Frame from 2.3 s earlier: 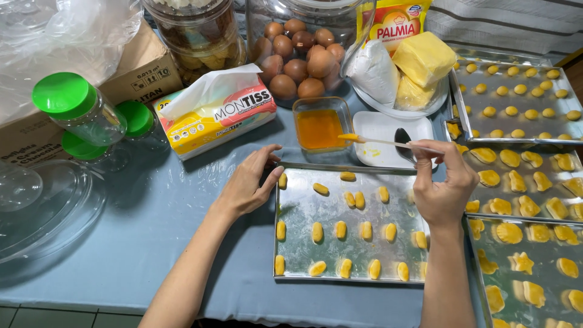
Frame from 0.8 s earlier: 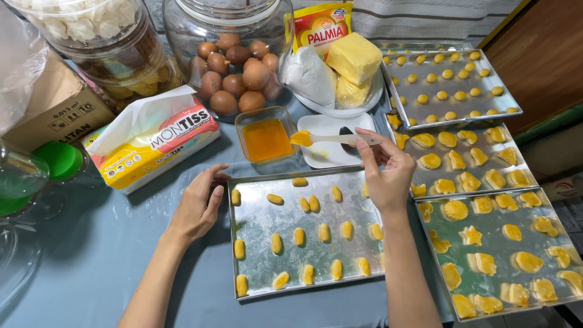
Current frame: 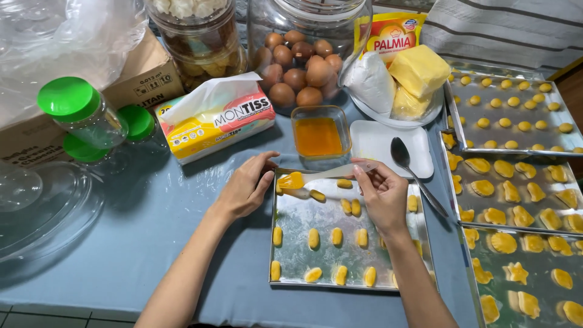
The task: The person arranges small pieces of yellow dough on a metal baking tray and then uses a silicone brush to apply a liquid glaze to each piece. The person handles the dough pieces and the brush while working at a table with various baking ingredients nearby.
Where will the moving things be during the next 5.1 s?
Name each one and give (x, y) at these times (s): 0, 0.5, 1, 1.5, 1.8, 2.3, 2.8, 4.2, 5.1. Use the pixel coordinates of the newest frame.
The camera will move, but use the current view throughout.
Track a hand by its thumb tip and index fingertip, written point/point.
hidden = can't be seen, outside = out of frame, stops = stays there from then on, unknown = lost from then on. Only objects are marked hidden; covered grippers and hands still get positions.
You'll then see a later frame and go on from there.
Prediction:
silicone pastry brush with yellow head: (326, 174) (323, 171) (325, 178) (315, 205) (316, 203) (316, 201) (318, 199) (328, 191) (332, 190)
left hand: (271, 171)/(278, 155) (272, 172)/(277, 154) (269, 167)/(274, 152) (248, 147)/(253, 146) (231, 138)/(249, 145) (243, 144)/(256, 149) (258, 171)/(251, 148) (257, 159)/(256, 162) (285, 174)/(288, 156)
right hand: (355, 168)/(353, 157) (352, 167)/(350, 157) (360, 169)/(356, 160) (339, 186)/(332, 179) (343, 183)/(334, 177) (345, 181)/(338, 174) (349, 180)/(340, 173) (361, 174)/(355, 167) (366, 173)/(359, 165)

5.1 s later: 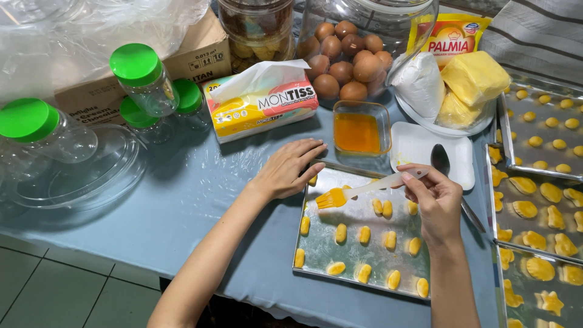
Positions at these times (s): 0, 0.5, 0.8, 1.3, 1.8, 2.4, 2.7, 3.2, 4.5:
silicone pastry brush with yellow head: (368, 188) (358, 197) (355, 196) (353, 194) (358, 193) stops
left hand: (322, 165)/(325, 148) (331, 160)/(326, 142) (319, 153)/(305, 137) (289, 160)/(281, 148) (291, 233)/(279, 167) (274, 212)/(286, 186) (267, 187)/(262, 162) (280, 198)/(301, 177) (288, 188)/(302, 165)
right hand: (406, 176)/(400, 167) (394, 180)/(388, 174) (387, 182)/(379, 176) (388, 180)/(380, 174) (393, 179)/(386, 172) stops

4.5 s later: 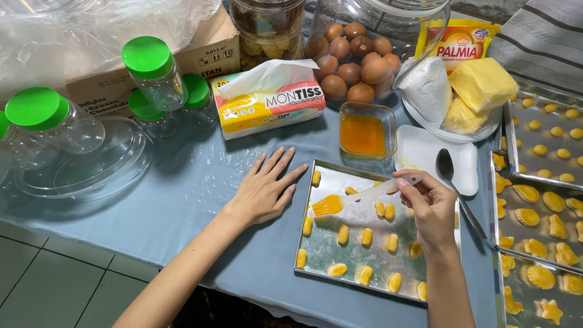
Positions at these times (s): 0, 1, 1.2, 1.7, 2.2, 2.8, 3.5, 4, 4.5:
silicone pastry brush with yellow head: (364, 194) (365, 194) (365, 195) (363, 194) (362, 195) (364, 193) (370, 190) (369, 193) (351, 203)
left hand: (293, 187)/(307, 164) (290, 187)/(300, 161) (284, 211)/(291, 183) (286, 153)/(295, 138) (301, 153)/(300, 140) (304, 156)/(302, 145) (293, 158)/(302, 152) (321, 145)/(334, 125) (306, 153)/(315, 131)
right hand: (402, 181)/(395, 174) (402, 182)/(395, 174) (403, 182)/(396, 174) (400, 182)/(392, 175) (398, 183)/(391, 176) (400, 182)/(393, 175) (410, 178)/(404, 171) (405, 180)/(398, 173) (379, 188)/(371, 182)

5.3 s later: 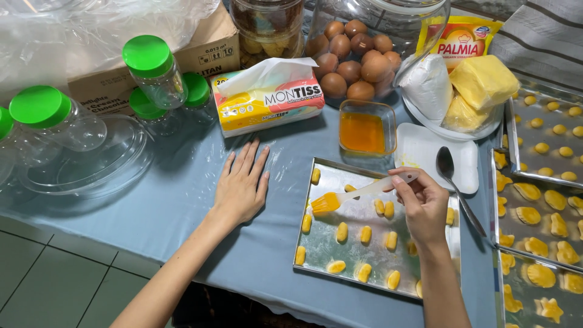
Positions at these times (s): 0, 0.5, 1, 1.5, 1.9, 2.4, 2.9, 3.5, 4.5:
silicone pastry brush with yellow head: (362, 191) (360, 198) (354, 202) (362, 192) (362, 192) (410, 154) (389, 150) (393, 151) (400, 156)
left hand: (267, 174)/(268, 148) (259, 193)/(256, 165) (256, 197)/(251, 172) (256, 193)/(250, 172) (287, 162)/(273, 165) (293, 147)/(284, 156) stops
right hand: (396, 178)/(387, 173) (391, 182)/(384, 177) (384, 185)/(377, 182) (394, 181)/(387, 177) (393, 182)/(386, 178) (448, 166)/(446, 159) (407, 169)/(397, 156) (423, 163)/(414, 158) (436, 168)/(424, 168)

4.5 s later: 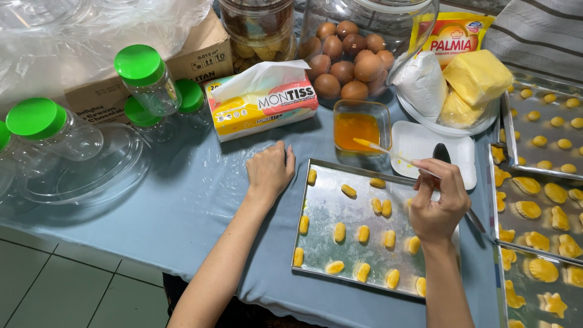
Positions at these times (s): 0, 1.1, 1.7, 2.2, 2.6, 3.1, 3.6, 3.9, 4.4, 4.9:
left hand: (289, 149)/(281, 158) (288, 148)/(292, 139) (278, 163)/(291, 163) (293, 152)/(298, 134) (305, 158)/(318, 137) (287, 166)/(293, 150) (285, 241)/(290, 208) (267, 298)/(274, 304) (264, 228)/(292, 211) (267, 258)/(276, 247)
right hand: (429, 165)/(417, 165) (418, 166)/(405, 163) (418, 166)/(406, 162) (420, 164)/(409, 163) (418, 165)/(407, 162) (422, 165)/(412, 162) (424, 169)/(412, 164) (425, 169)/(413, 164) (423, 169)/(411, 165) (436, 175)/(422, 167)

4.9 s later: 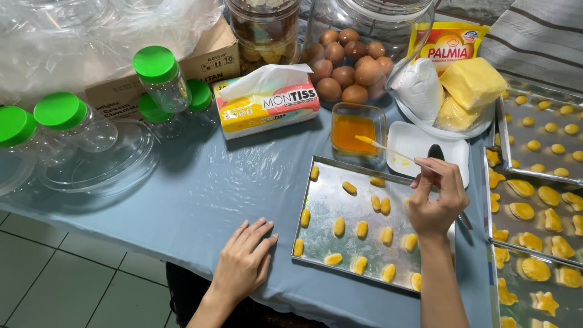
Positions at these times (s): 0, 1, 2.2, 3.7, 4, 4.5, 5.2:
silicone pastry brush with yellow head: (394, 152) (358, 198) (332, 214) (336, 214) (335, 209) (344, 205) (376, 197)
left hand: (269, 250)/(277, 239) (256, 247)/(260, 238) (193, 216)/(185, 192) (234, 130)/(250, 140) stops
right hand: (430, 172)/(417, 163) (395, 172)/(388, 173) (361, 186)/(351, 186) (365, 190)/(356, 190) (367, 189)/(358, 189) (375, 184)/(364, 183) (410, 167)/(399, 168)

